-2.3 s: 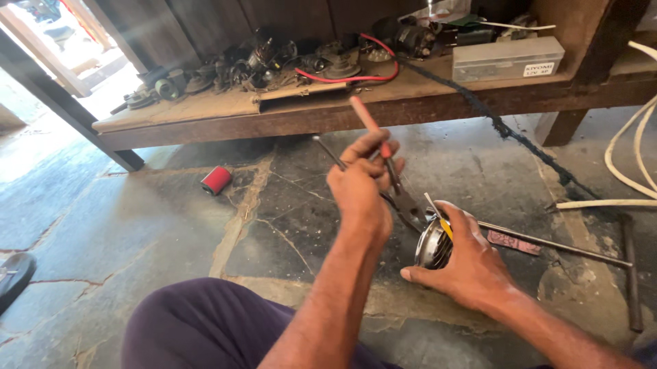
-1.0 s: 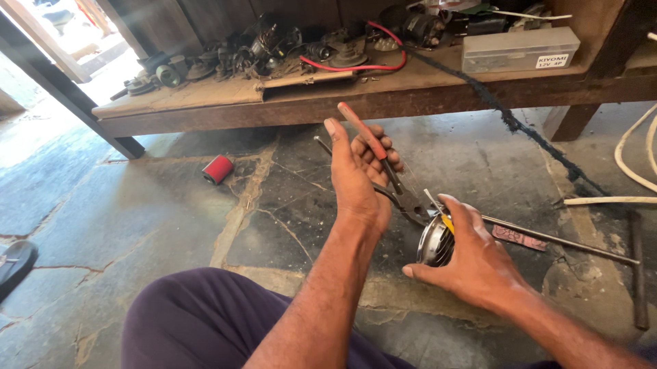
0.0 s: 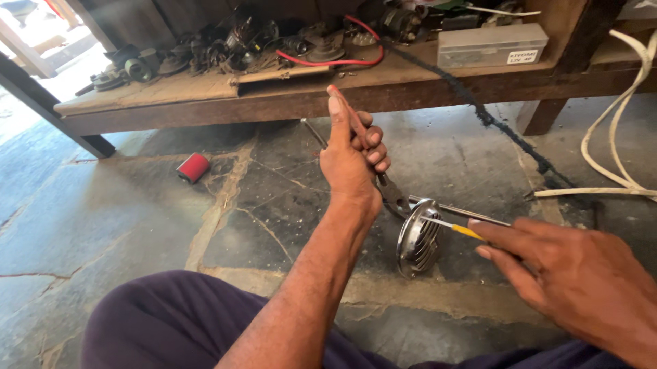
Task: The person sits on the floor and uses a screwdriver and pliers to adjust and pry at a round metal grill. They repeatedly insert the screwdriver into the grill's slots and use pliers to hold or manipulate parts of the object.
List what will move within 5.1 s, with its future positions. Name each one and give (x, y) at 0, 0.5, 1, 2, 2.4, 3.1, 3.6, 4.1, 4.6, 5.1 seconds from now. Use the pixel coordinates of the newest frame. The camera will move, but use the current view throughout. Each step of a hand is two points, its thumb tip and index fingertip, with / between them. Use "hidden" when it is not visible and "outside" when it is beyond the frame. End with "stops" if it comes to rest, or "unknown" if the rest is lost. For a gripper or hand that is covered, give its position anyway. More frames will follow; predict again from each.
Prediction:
green and yellow screwdriver: (475, 235) (468, 236) (468, 239) (474, 247) (462, 241) (470, 248) (459, 240) (460, 239) (475, 253) (458, 230)
left hand: (328, 102)/(365, 121) (328, 99)/(364, 121) (330, 98)/(366, 120) (339, 97)/(374, 119) (339, 97)/(374, 118) (340, 97)/(378, 118) (340, 97)/(381, 117) (343, 95)/(384, 115) (340, 104)/(379, 121) (332, 116)/(371, 126)
right hand: (488, 261)/(480, 229) (481, 258)/(471, 227) (471, 254)/(468, 227) (471, 263)/(466, 242) (466, 256)/(462, 244) (448, 255)/(431, 227) (471, 257)/(464, 246) (465, 245)/(458, 238) (460, 264)/(477, 262) (398, 237)/(429, 227)

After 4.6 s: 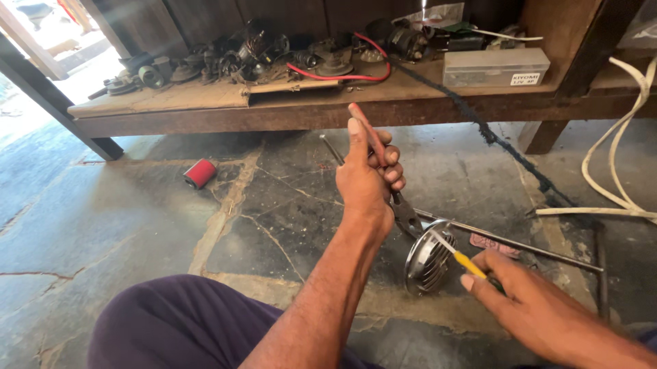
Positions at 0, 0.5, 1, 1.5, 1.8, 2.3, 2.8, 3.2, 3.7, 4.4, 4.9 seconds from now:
red-handled pliers: (390, 187) (384, 187) (373, 182) (380, 183) (386, 179) (390, 180) (391, 179) (390, 181) (390, 180) stops
green and yellow screwdriver: (476, 271) (461, 247) (449, 238) (440, 239) (439, 237) (437, 241) (479, 246) (483, 262) (478, 263) (472, 260) (469, 264)
left hand: (351, 122)/(387, 139) (342, 133)/(379, 143) (354, 155)/(352, 133) (359, 157)/(360, 136) (365, 151)/(366, 137) (348, 120)/(389, 133) (347, 119)/(390, 131) (346, 119)/(390, 134) (347, 118)/(390, 131) (355, 113)/(398, 129) (354, 117)/(397, 131)
right hand: (462, 281)/(478, 279) (402, 251)/(432, 242) (397, 277)/(449, 216) (394, 287)/(439, 210) (395, 286)/(439, 209) (402, 298)/(434, 214) (477, 263)/(478, 235) (489, 280)/(489, 258) (485, 281)/(489, 267) (485, 267)/(496, 278) (468, 282)/(446, 248)

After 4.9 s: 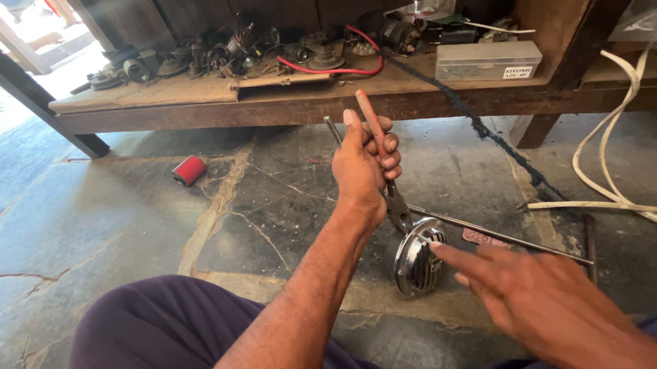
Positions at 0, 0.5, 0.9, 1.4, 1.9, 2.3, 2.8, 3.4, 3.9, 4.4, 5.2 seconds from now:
red-handled pliers: (387, 173) (387, 173) (387, 173) (387, 174) (386, 173) (386, 172) (386, 173) (387, 175) (398, 182) (401, 181) (407, 181)
round chrome horn with grill: (420, 257) (421, 257) (419, 256) (420, 257) (419, 256) (419, 255) (420, 256) (422, 257) (444, 262) stops
green and yellow screwdriver: (462, 260) (466, 259) (470, 259) (466, 259) (468, 258) (455, 253) (463, 257) (460, 267) (484, 281) (491, 276) (488, 266)
right hand: (461, 278)/(439, 244) (466, 270)/(450, 253) (475, 256)/(459, 247) (457, 269)/(443, 248) (460, 270)/(448, 250) (463, 268)/(447, 255) (461, 268)/(449, 253) (442, 272)/(424, 256) (467, 291)/(453, 266) (486, 284)/(476, 267) (490, 276)/(478, 265)

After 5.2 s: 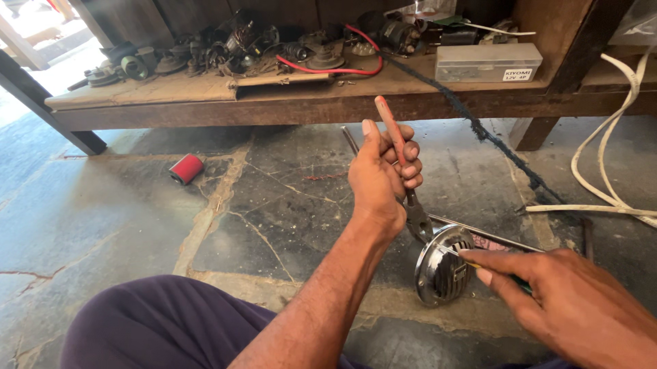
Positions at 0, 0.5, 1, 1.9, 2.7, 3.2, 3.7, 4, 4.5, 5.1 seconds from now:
red-handled pliers: (407, 182) (411, 182) (408, 181) (391, 186) (391, 192) (393, 192) (344, 189) (338, 208) (334, 201) (383, 173)
round chrome horn with grill: (443, 266) (444, 266) (448, 267) (423, 283) (424, 286) (424, 286) (421, 307) (427, 273) (433, 252) (416, 257)
green and yellow screwdriver: (488, 270) (476, 264) (506, 245) (448, 231) (457, 226) (451, 234) (455, 263) (474, 248) (473, 238) (439, 259)
left hand: (361, 121)/(409, 134) (369, 118)/(414, 133) (363, 121)/(409, 133) (348, 131)/(376, 134) (351, 130)/(386, 146) (347, 131)/(391, 140) (289, 147)/(323, 144) (283, 160)/(311, 168) (299, 165)/(302, 167) (359, 146)/(360, 132)
right hand: (490, 280)/(477, 268) (488, 276)/(481, 270) (493, 258)/(496, 261) (440, 249)/(430, 245) (446, 251)/(439, 237) (431, 255)/(428, 243) (431, 295)/(431, 277) (443, 272)/(446, 257) (442, 263)/(442, 242) (415, 280)/(409, 251)

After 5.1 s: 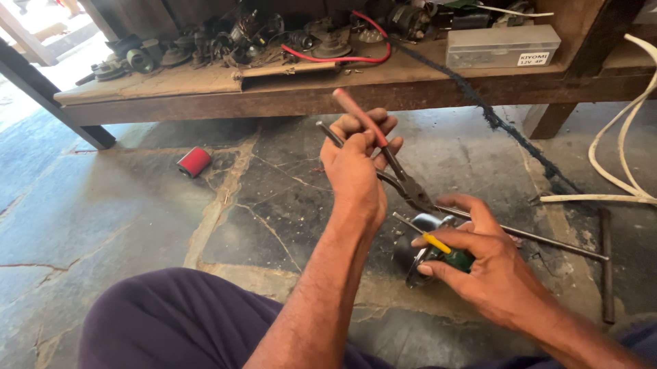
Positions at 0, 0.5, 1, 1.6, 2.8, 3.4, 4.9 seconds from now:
green and yellow screwdriver: (448, 251) (444, 254) (435, 260) (463, 222) (452, 216) (457, 216) (459, 216)
left hand: (365, 136)/(367, 122) (371, 141)/(371, 113) (382, 131)/(389, 108) (372, 136)/(376, 117) (330, 83)/(396, 111) (347, 89)/(382, 99) (328, 103)/(367, 120)
right hand: (423, 273)/(417, 243) (415, 272)/(410, 239) (414, 275)/(403, 244) (429, 233)/(428, 212) (416, 238)/(417, 219) (418, 234)/(417, 220) (421, 233)/(422, 215)

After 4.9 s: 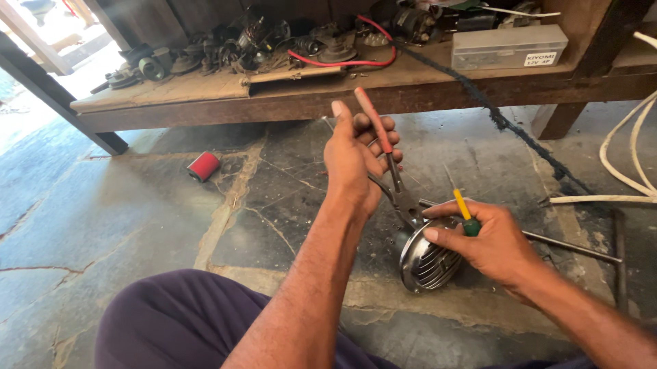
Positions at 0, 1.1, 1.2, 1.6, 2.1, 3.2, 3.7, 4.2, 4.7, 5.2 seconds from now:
red-handled pliers: (390, 170) (367, 177) (367, 177) (367, 179) (367, 179) (368, 175) (369, 177) (371, 176) (371, 179) (378, 174)
green and yellow screwdriver: (467, 217) (494, 266) (494, 266) (494, 266) (494, 266) (494, 266) (487, 263) (529, 227) (495, 259) (441, 209)
left hand: (334, 106)/(372, 122) (307, 123)/(342, 134) (308, 122)/(343, 135) (308, 124)/(345, 135) (307, 126)/(343, 135) (306, 124)/(340, 136) (307, 125)/(341, 137) (311, 121)/(348, 129) (313, 116)/(345, 132) (319, 115)/(359, 124)
right hand: (428, 235)/(429, 217) (478, 228)/(504, 187) (479, 236)/(505, 195) (480, 254)/(502, 214) (485, 251)/(504, 216) (588, 247)/(601, 229) (498, 277)/(505, 247) (543, 239)/(552, 230) (508, 280)/(504, 247) (409, 252)/(437, 197)

